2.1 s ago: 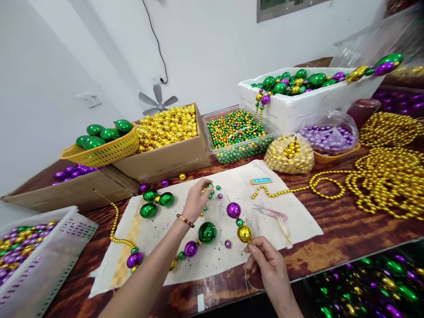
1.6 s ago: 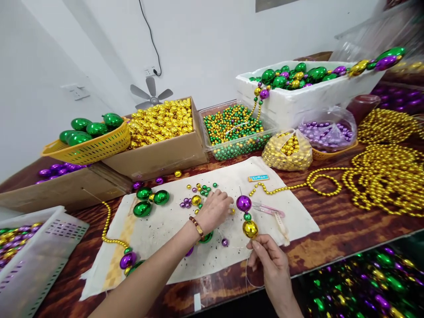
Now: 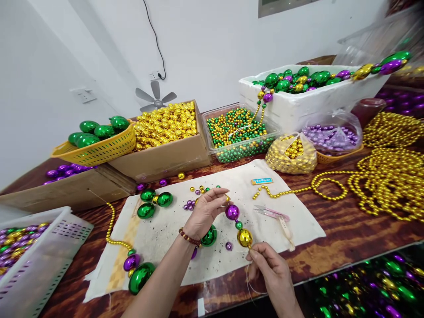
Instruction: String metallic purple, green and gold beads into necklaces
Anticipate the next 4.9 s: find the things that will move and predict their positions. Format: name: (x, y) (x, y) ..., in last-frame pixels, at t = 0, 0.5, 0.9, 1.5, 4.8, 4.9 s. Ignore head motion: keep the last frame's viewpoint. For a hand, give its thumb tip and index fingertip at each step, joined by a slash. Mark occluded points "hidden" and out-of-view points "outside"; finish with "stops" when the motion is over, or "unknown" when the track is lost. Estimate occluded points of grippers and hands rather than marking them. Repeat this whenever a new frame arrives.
long threaded beading needle: (248, 246) (245, 241) (274, 211) (300, 208) (246, 183) (237, 184)
round gold bead: (244, 238) (244, 232) (248, 240) (244, 247) (217, 250) (217, 250)
small green bead: (238, 225) (243, 220) (254, 231) hidden (223, 240) (223, 240)
round purple bead: (232, 212) (243, 208) (263, 224) (261, 232) (230, 232) (230, 232)
small gold bead: (228, 200) (243, 196) hidden hidden (239, 229) (239, 229)
large green oval bead: (164, 199) (164, 199) (164, 199) (164, 199) (167, 195) (175, 191)
left hand: (227, 198)/(228, 192) (243, 194)/(248, 193) (274, 211)/(279, 206) (278, 224)/(279, 227) (175, 196)/(172, 183) (178, 192)/(180, 180)
right hand: (254, 250)/(251, 260) (250, 246)/(248, 251) (275, 210)/(271, 211) (290, 212)/(287, 215) (253, 182)/(251, 180) (247, 188)/(244, 184)

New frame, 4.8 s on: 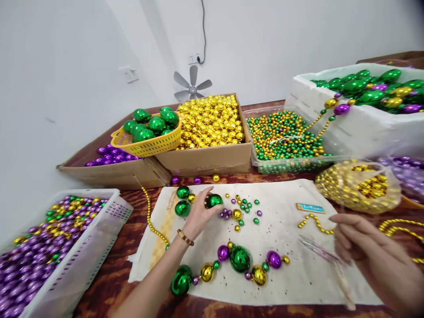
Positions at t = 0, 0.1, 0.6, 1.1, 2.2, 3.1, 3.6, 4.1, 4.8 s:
long threaded beading needle: (319, 220) (305, 217) (290, 220) (283, 234) (279, 231) (279, 210) (276, 215) stops
large green oval bead: (213, 202) (228, 205) (269, 207) (265, 189) (281, 205) (289, 225) (285, 226) stops
left hand: (221, 205)/(216, 188) (231, 206)/(228, 190) (260, 200)/(265, 195) (254, 185)/(255, 179) (273, 205)/(269, 192) (229, 194)/(233, 192) (229, 194)/(232, 194) (231, 196)/(234, 195) (235, 206)/(235, 206)
right hand: (335, 226)/(326, 218) (324, 229)/(314, 220) (302, 242)/(293, 240) (297, 259)/(287, 256) (287, 245)/(278, 242) (298, 239)/(294, 243) (296, 240)/(293, 245) stops

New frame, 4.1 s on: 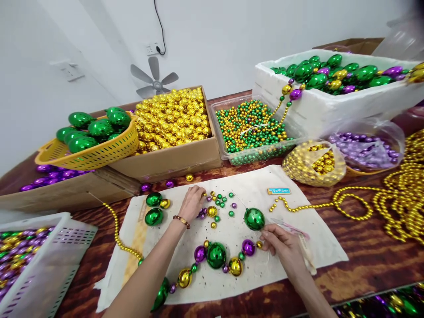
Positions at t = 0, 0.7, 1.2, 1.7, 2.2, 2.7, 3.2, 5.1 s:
long threaded beading needle: (247, 209) (246, 210) (240, 213) (241, 213) (258, 227) (271, 206) (276, 195) hidden
round gold bead: (235, 266) (235, 266) (235, 266) (235, 266) (235, 266) (235, 266) (235, 266) (239, 280)
small green bead: (241, 256) (241, 256) (241, 256) (241, 256) (241, 256) (241, 256) (241, 256) (247, 287)
round purple bead: (248, 247) (248, 247) (248, 247) (248, 247) (248, 247) (248, 247) (248, 247) (256, 281)
small gold bead: (259, 245) (259, 245) (259, 245) (259, 245) (259, 245) (259, 245) (259, 245) (260, 268)
large green oval bead: (254, 219) (253, 219) (251, 224) (254, 225) (250, 218) (261, 213) (260, 216) (264, 252)
small light purple bead: hidden hidden (218, 193) (221, 193) (242, 204) hidden hidden (261, 240)
left hand: (204, 196)/(207, 194) (207, 207)/(208, 207) (215, 193)/(221, 188) (218, 191)/(224, 189) (236, 197)/(241, 196) (262, 190)/(267, 194) (273, 200)/(276, 209) (227, 268)/(221, 257)
right hand: (264, 230)/(263, 234) (263, 231)/(261, 235) (265, 235)/(263, 241) (268, 236)/(266, 242) (262, 230)/(262, 240) (275, 208)/(271, 208) (285, 186)/(282, 189) unknown

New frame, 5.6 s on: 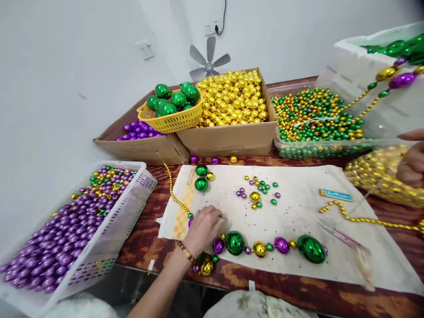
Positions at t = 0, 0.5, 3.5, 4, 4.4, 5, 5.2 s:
partly strung bead necklace: (235, 243) (235, 241) (268, 273) (288, 259) (278, 259) (274, 264) (268, 260)
long threaded beading needle: hidden outside hidden hidden hidden (303, 131) (301, 160)
round gold bead: (260, 249) (260, 249) (305, 271) (333, 272) (308, 257) stops
small green bead: (270, 246) (270, 246) (321, 271) (355, 281) (324, 257) stops
round purple bead: (282, 245) (282, 245) (312, 255) (328, 255) (318, 252) stops
small gold bead: (293, 244) (293, 244) (318, 244) (329, 245) stops
large green oval bead: (311, 249) (311, 249) hidden (321, 230) (308, 227) stops
small light purple bead: (325, 251) (325, 251) hidden (303, 213) (291, 216) stops
left hand: (224, 220)/(223, 220) (191, 218)/(192, 218) (260, 283)/(275, 257) (289, 277)/(294, 245) (275, 270)/(278, 246) (276, 277)/(285, 254) (272, 275)/(278, 249)

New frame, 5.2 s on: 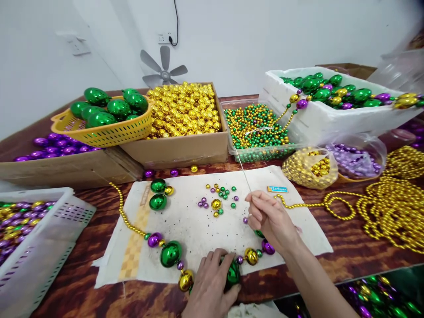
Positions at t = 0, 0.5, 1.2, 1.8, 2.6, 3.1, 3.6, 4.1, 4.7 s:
long threaded beading needle: (243, 170) (254, 192) (277, 178) (269, 183) (226, 232) (225, 229) (231, 217) (250, 189) (244, 200)
round gold bead: (216, 204) (216, 204) (211, 197) (218, 215) (206, 198) (205, 195) (230, 214) (254, 207) (248, 212)
left hand: (234, 286)/(238, 257) (215, 215)/(215, 206) (217, 199)/(217, 188) (218, 215)/(220, 207) (202, 195)/(207, 191) (201, 195)/(204, 189) (213, 211)/(216, 199) (218, 215)/(220, 211) (218, 201)/(219, 199)
right hand: (254, 196)/(249, 201) (263, 222)/(256, 219) (272, 215)/(269, 214) (270, 218)/(265, 218) (239, 250)/(233, 252) (238, 248)/(231, 250) (236, 228)/(231, 229) (259, 220)/(255, 220) (255, 224)/(251, 225)

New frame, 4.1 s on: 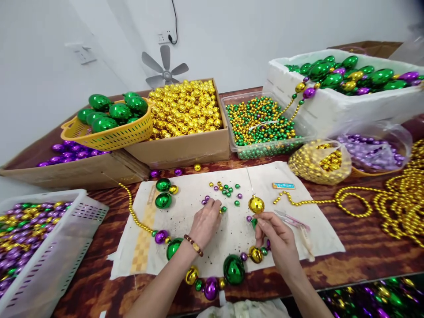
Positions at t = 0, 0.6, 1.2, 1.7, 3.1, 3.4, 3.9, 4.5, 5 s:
long threaded beading needle: (252, 187) (247, 198) (227, 214) (225, 214) (230, 200) (225, 204) (223, 206) stops
round gold bead: (256, 205) (251, 210) (236, 224) (234, 225) (241, 219) (236, 221) (235, 223) stops
small green bead: hidden (214, 197) (210, 194) (208, 194) (234, 207) (228, 209) (227, 211) stops
round purple bead: (178, 171) (178, 171) (178, 171) (178, 171) (183, 169) (203, 181) (206, 182) stops
left hand: (221, 213)/(224, 209) (220, 199)/(222, 197) (207, 195)/(210, 190) (207, 196)/(210, 189) (189, 169)/(184, 164) (201, 181)/(203, 173) (202, 182)/(205, 178) stops
right hand: (262, 219)/(258, 219) (258, 222)/(253, 223) (247, 236)/(241, 237) (245, 236)/(239, 237) (246, 229)/(244, 233) (244, 231)/(241, 236) (244, 234)/(241, 238) stops

